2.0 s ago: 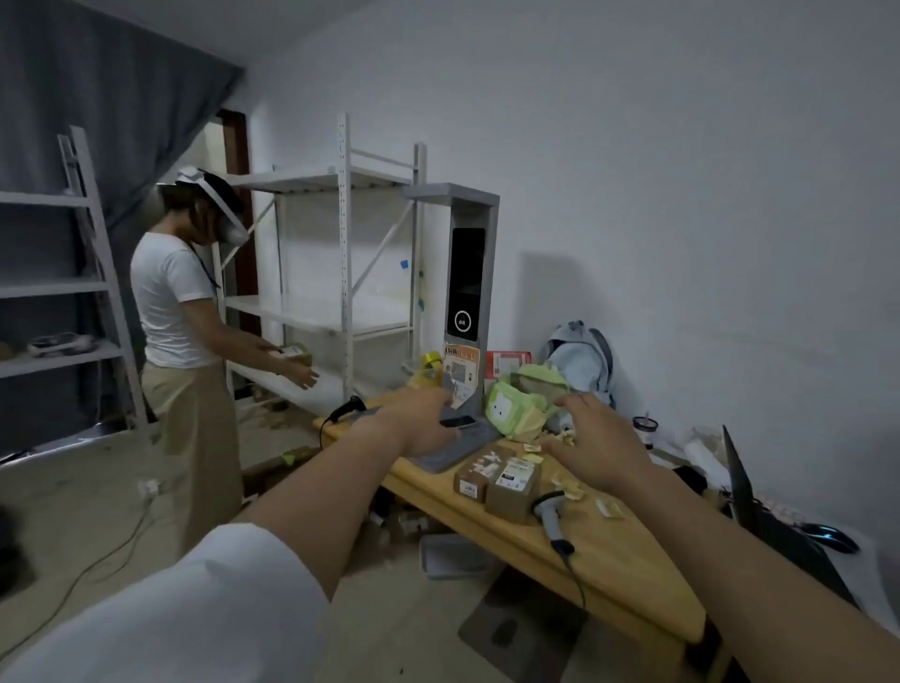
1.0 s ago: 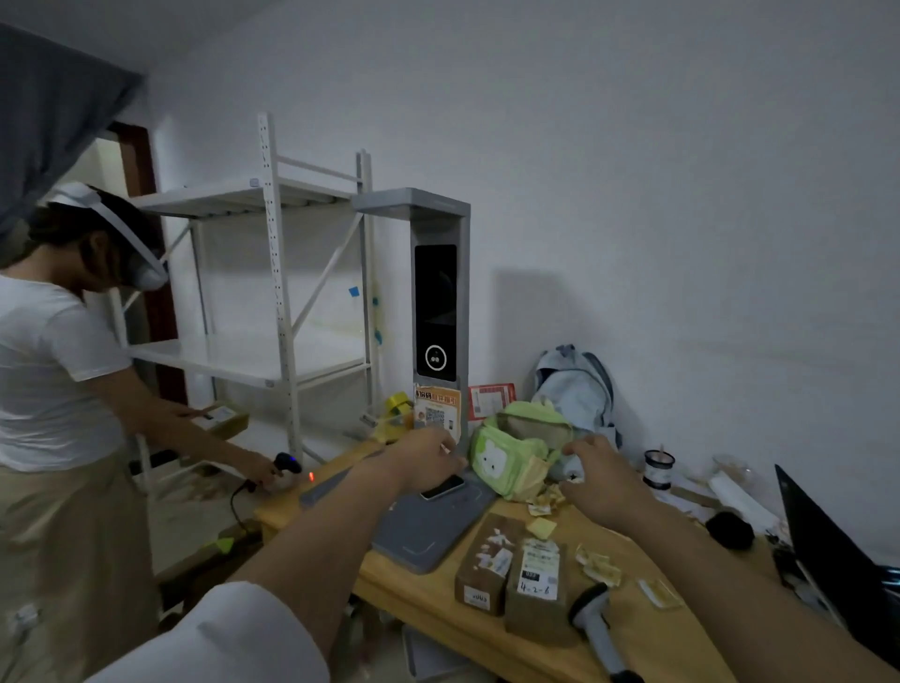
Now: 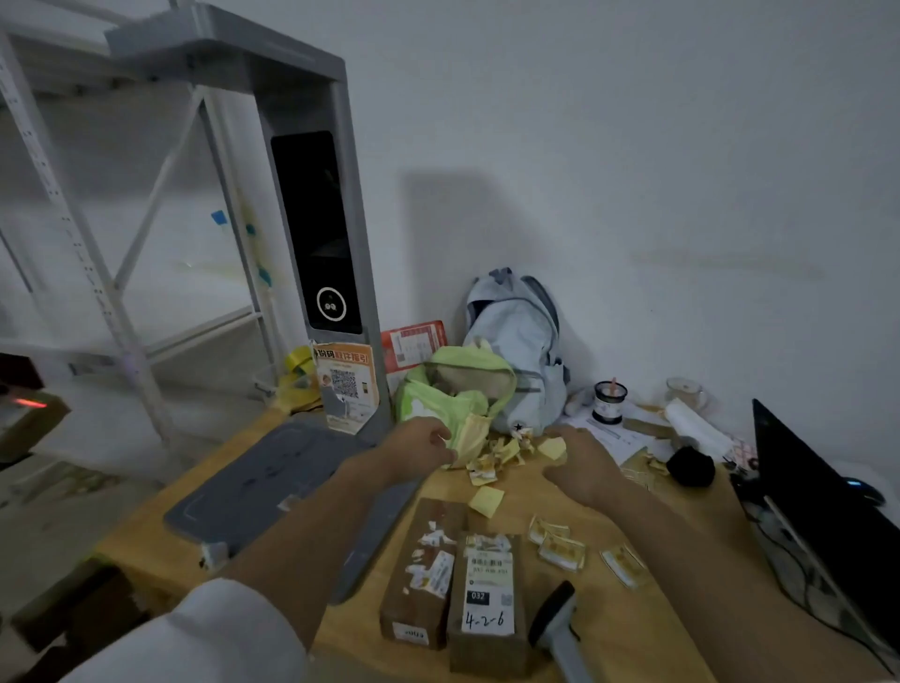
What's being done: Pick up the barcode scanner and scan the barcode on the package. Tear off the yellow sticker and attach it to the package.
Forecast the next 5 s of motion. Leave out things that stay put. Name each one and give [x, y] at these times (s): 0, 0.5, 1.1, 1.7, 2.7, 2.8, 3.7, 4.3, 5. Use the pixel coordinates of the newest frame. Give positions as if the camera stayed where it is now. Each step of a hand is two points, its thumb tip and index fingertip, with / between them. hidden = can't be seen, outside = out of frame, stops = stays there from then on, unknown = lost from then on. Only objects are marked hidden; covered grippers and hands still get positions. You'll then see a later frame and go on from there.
gray and black handheld barcode scanner: [560, 635] [560, 635] [558, 624] [550, 546] [463, 518] [469, 523] [570, 631] [585, 628] [576, 602]
left hand: [458, 449]/[448, 435] [466, 543]/[470, 528] [461, 618]/[471, 539] [462, 614]/[471, 536] [462, 612]/[471, 535] [462, 611]/[470, 536] [460, 616]/[471, 540] [461, 615]/[472, 539] [469, 523]/[476, 522]
right hand: [543, 470]/[548, 434] [551, 564]/[575, 547] [545, 647]/[573, 646] [544, 541]/[536, 567] [465, 524]/[459, 556] [471, 529]/[468, 563] [588, 669]/[604, 676] [590, 676]/[642, 680] [569, 543]/[569, 546]

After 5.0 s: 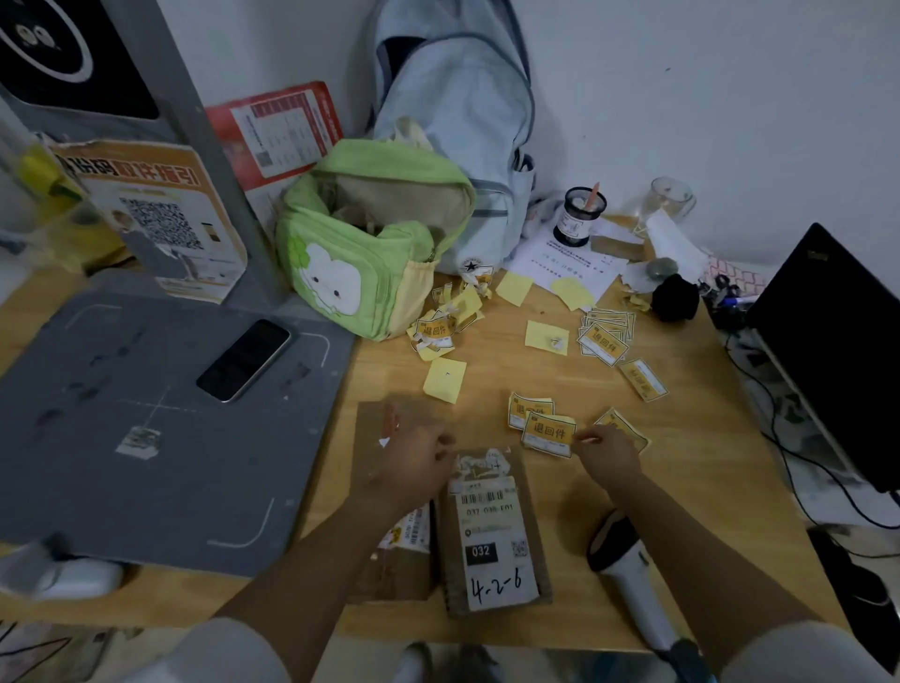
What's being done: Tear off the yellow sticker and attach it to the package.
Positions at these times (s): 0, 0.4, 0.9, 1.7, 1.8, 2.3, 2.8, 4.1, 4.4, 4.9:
yellow printed return sticker: [548, 434] [542, 435] [540, 370] outside outside outside outside outside [465, 72] [482, 179]
pale yellow sticker backing paper: hidden hidden hidden hidden hidden hidden hidden [602, 180] [559, 303] [527, 388]
left hand: [449, 452]/[455, 444] [450, 442]/[453, 432] [473, 362]/[471, 365] outside outside outside unknown
right hand: [575, 442]/[570, 440] [551, 443]/[548, 437] [564, 365]/[563, 355] outside outside outside unknown

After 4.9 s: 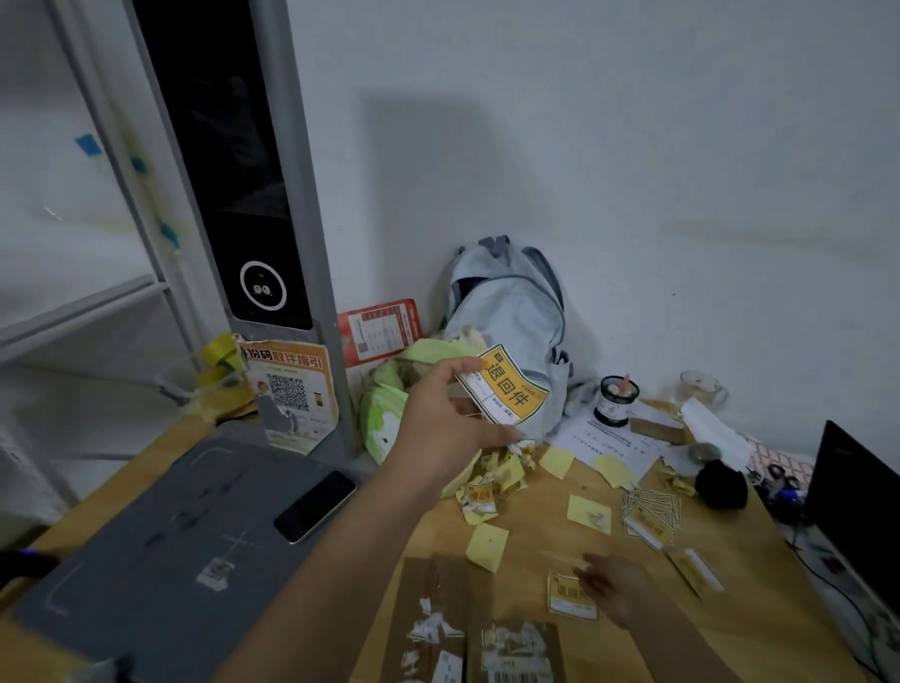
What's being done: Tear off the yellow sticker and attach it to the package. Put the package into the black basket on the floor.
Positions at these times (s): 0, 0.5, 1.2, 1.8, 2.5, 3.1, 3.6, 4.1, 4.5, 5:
brown cardboard package labeled 4-2-6: [516, 658] [516, 658] [516, 658] [516, 658] [516, 658] [516, 658] [516, 658] [510, 629] [539, 482] [599, 255]
yellow printed return sticker: [503, 387] [538, 366] [547, 394] [520, 516] [510, 636] [510, 640] [510, 646] [510, 618] [532, 441] [578, 213]
pale yellow sticker backing paper: [565, 562] [575, 590] [575, 590] [575, 590] [575, 590] [575, 590] [575, 590] [575, 590] [575, 590] hidden
left hand: [521, 439]/[492, 365] [554, 399]/[516, 349] [515, 396]/[511, 397] [496, 503]/[489, 519] [489, 629]/[484, 644] [482, 640]/[486, 635] [489, 653]/[480, 606] [490, 633]/[483, 607] [509, 441]/[509, 428] [539, 220]/[529, 220]
right hand: [590, 575]/[584, 567] [594, 389]/[569, 384] [585, 387]/[577, 403] [544, 496]/[563, 528] [528, 629]/[539, 634] [529, 639]/[540, 604] [529, 643]/[525, 610] [534, 608]/[531, 664] [561, 440]/[564, 473] [623, 231]/[609, 240]

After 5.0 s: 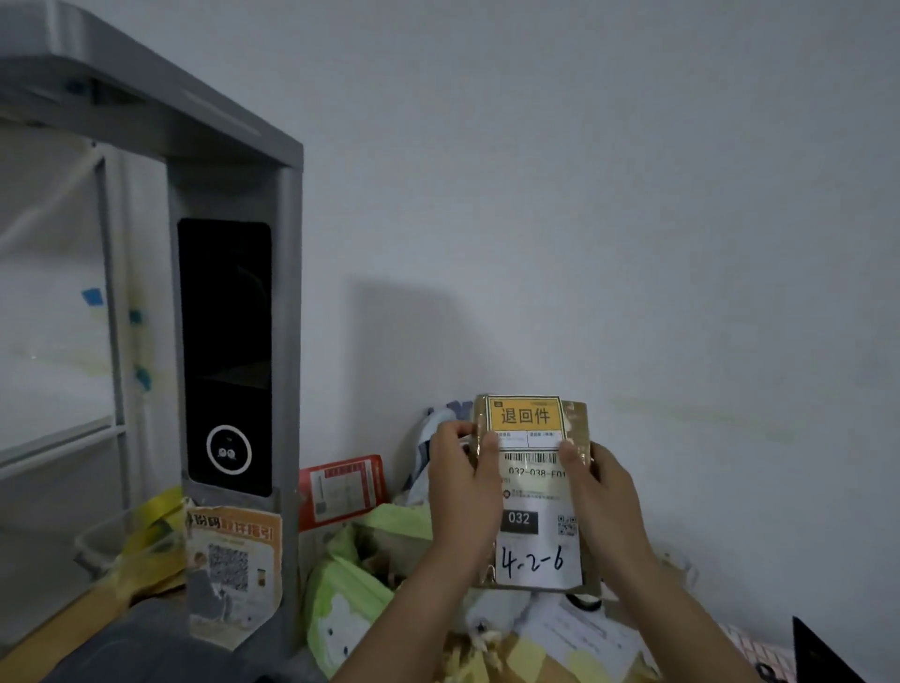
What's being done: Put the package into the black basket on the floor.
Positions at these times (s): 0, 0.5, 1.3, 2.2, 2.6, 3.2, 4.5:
brown cardboard package labeled 4-2-6: [533, 493] [602, 489] hidden hidden hidden hidden hidden
yellow printed return sticker: [525, 421] [619, 413] hidden hidden hidden hidden hidden
left hand: [491, 428]/[483, 426] [577, 421]/[571, 401] unknown
right hand: [563, 440]/[553, 442] [664, 444]/[645, 441] unknown

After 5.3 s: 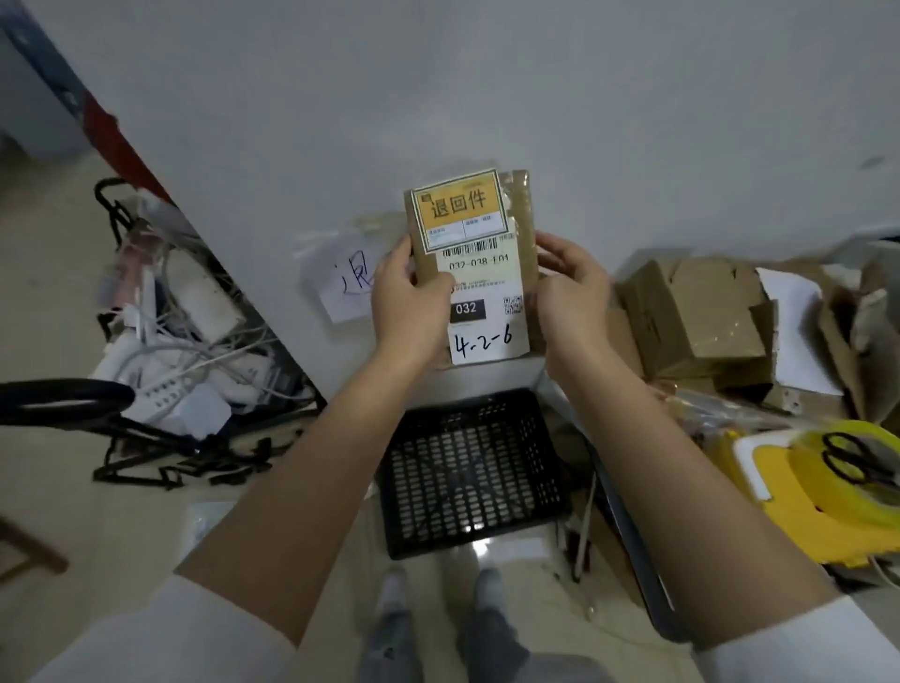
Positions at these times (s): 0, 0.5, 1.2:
brown cardboard package labeled 4-2-6: [474, 269] [462, 393] [441, 461]
yellow printed return sticker: [461, 210] [452, 357] [434, 437]
left hand: [444, 288]/[452, 239] [439, 396]/[453, 371] [430, 469]/[433, 452]
right hand: [526, 275]/[525, 234] [492, 423]/[499, 375] [461, 488]/[455, 459]

